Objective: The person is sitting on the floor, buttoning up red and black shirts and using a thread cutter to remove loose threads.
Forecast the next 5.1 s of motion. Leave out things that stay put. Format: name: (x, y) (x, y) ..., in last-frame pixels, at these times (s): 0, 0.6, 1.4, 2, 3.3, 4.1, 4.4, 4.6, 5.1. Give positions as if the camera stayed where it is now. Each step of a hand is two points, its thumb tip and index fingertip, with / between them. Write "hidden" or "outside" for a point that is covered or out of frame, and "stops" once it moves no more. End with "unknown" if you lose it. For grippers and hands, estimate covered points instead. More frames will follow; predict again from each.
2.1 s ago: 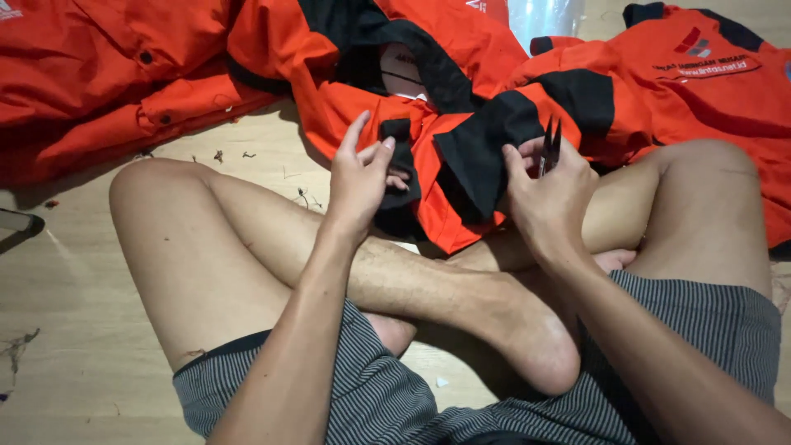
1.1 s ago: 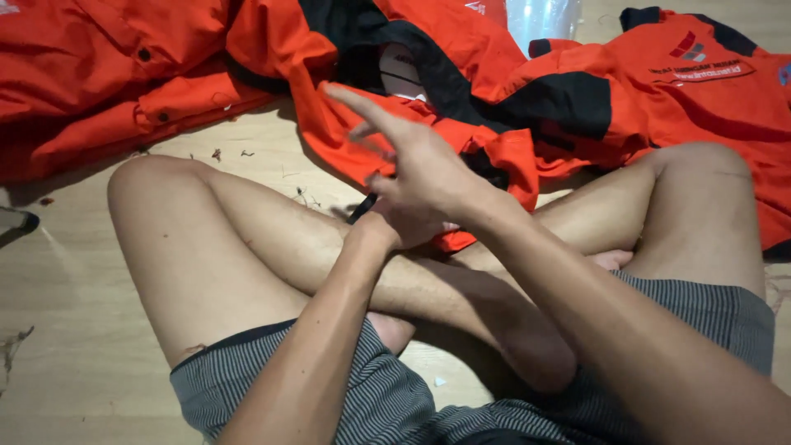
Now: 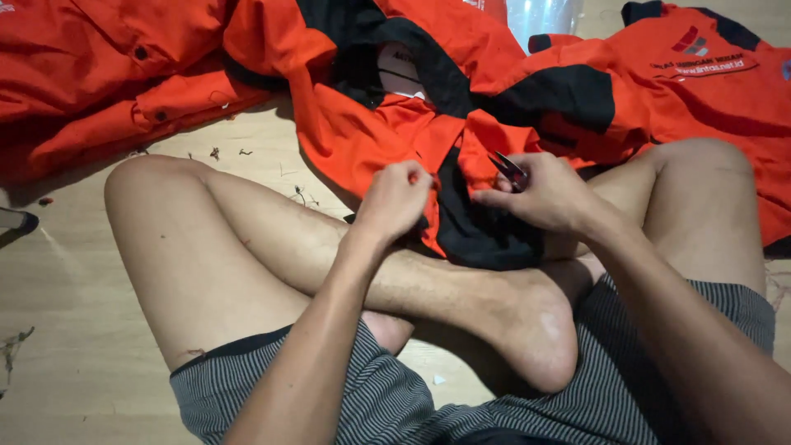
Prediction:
red and black button-up shirt: (420, 124) (425, 119) (424, 119) (423, 130) (417, 110) (410, 82) stops
thread cutter with black blades: (510, 172) (614, 128) (557, 152) (516, 168) (529, 200) stops
left hand: (425, 182)/(428, 189) (297, 107)/(319, 92) (325, 47)/(337, 65) (444, 212)/(428, 192) (443, 187)/(446, 192) (458, 153)/(446, 159) (453, 177)/(445, 171) (457, 181)/(436, 172) (438, 175)/(432, 166)
right hand: (490, 199)/(506, 192) (565, 108)/(568, 112) (549, 107)/(555, 105) (514, 189)/(508, 181) (499, 143)/(520, 134) (451, 162)/(469, 176) (469, 193)/(471, 168) (495, 196)/(502, 172) (468, 192)/(498, 175)

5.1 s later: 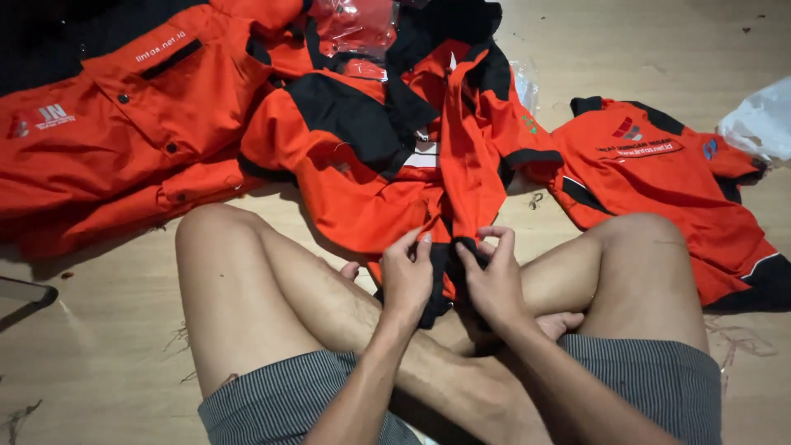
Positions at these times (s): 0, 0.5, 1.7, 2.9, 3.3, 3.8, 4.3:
left hand: (431, 236)/(425, 227) (389, 198)/(380, 187) (373, 177)/(378, 179) (435, 233)/(435, 233) (436, 248)/(438, 246) stops
right hand: (457, 250)/(482, 234) (480, 212)/(520, 188) (491, 179)/(490, 178) (451, 231)/(458, 226) (448, 246)/(455, 242) (442, 254)/(448, 247) (444, 255)/(448, 247)

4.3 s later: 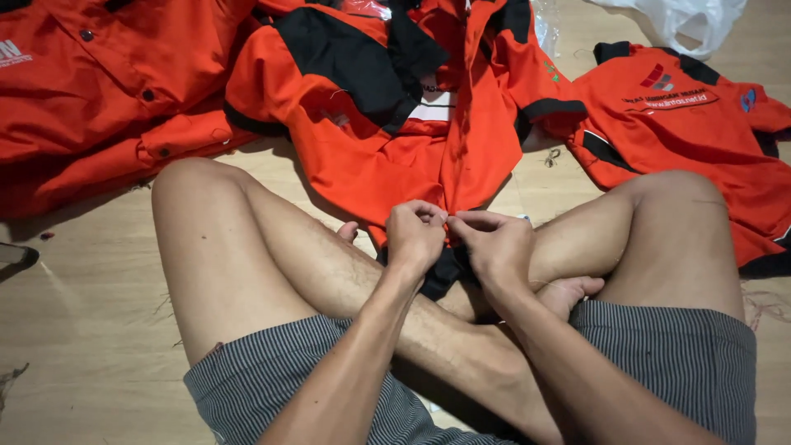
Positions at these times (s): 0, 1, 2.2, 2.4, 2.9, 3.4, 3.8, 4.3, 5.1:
left hand: (441, 220)/(444, 219) (443, 207)/(442, 202) (441, 208)/(443, 212) (438, 207)/(440, 211) (444, 204)/(444, 211) (442, 213)/(445, 212) (449, 213)/(453, 218) (442, 209)/(446, 212) (462, 202)/(459, 205)
right hand: (452, 225)/(457, 216) (451, 217)/(456, 208) (445, 221)/(451, 213) (446, 221)/(452, 211) (449, 220)/(454, 213) (457, 218)/(460, 211) (462, 218)/(466, 209) (452, 217)/(460, 207) (470, 204)/(467, 202)

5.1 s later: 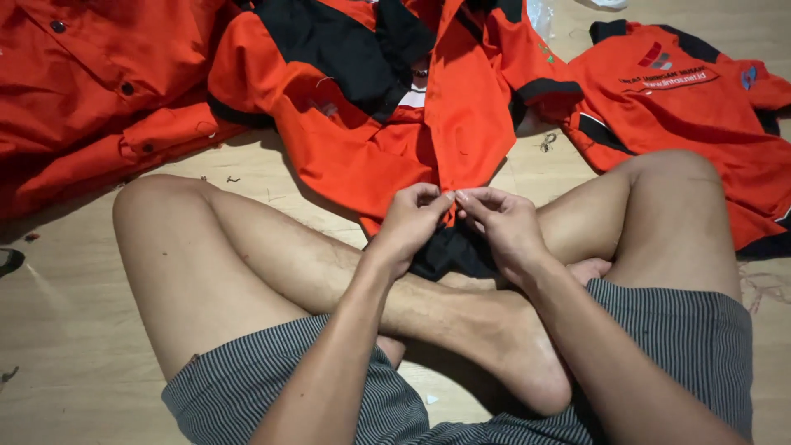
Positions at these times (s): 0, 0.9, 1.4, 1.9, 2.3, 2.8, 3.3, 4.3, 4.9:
left hand: (453, 194)/(450, 197) (431, 165)/(423, 154) (462, 198)/(449, 173) (461, 219)/(462, 195) (426, 202)/(413, 209) (412, 191)/(400, 177) (389, 180)/(353, 192) (420, 175)/(387, 185) (394, 161)/(383, 166)
right hand: (461, 196)/(459, 193) (424, 219)/(447, 180) (452, 196)/(473, 171) (482, 186)/(486, 175) (457, 187)/(472, 214) (460, 176)/(462, 188) (488, 170)/(487, 178) (449, 180)/(453, 177) (458, 180)/(459, 174)

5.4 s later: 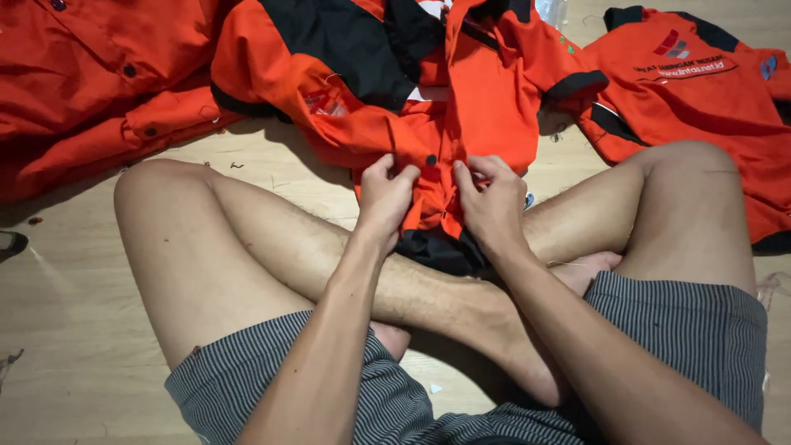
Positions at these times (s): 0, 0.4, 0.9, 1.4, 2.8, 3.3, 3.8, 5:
thread cutter with black blades: (529, 200) (529, 200) (529, 200) (529, 200) hidden (487, 124) (469, 175) (495, 148)
left hand: (420, 171)/(415, 153) (443, 170)/(417, 161) (429, 157)/(414, 136) (433, 148)/(436, 150) (420, 137)/(428, 141) (424, 144)/(432, 145) (429, 142)/(438, 147) (361, 139)/(386, 160)
right hand: (459, 168)/(460, 162) (456, 175)/(461, 160) (462, 169)/(462, 159) (452, 175)/(448, 164) (534, 188)/(524, 189) (489, 101)/(479, 114) (462, 145)/(457, 169) (455, 153)/(471, 154)

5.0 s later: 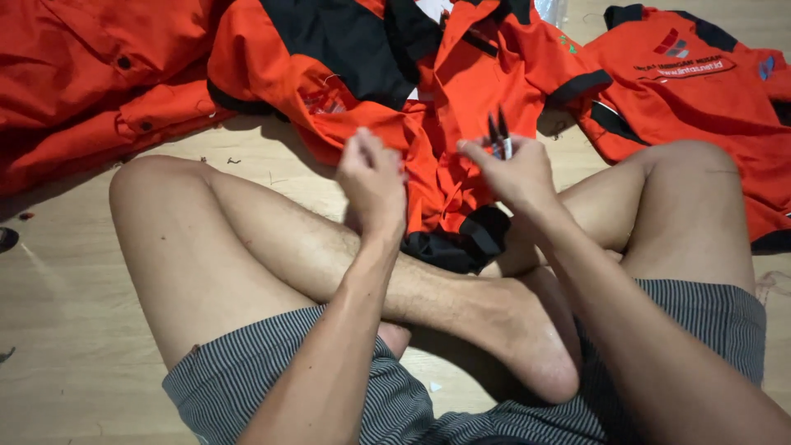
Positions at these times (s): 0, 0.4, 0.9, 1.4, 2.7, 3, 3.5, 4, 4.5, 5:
thread cutter with black blades: (501, 143) (501, 167) (505, 174) (510, 164) hidden (545, 170) stops
left hand: (365, 132)/(391, 154) (381, 141)/(358, 125) (449, 147)/(448, 142) (454, 155)/(447, 151) (368, 143)/(352, 136) (365, 138)/(359, 140) (307, 145)/(309, 140) (451, 159)/(418, 167) (420, 165)/(407, 145) (434, 158)/(433, 142)
right hand: (460, 148)/(476, 149) (479, 148)/(482, 163) (489, 143)/(499, 165) (476, 141)/(485, 146) (504, 131)/(515, 126) (455, 156)/(476, 148) (491, 168)/(495, 158) (491, 159)/(493, 156) (489, 158)/(499, 146) (447, 159)/(454, 158)

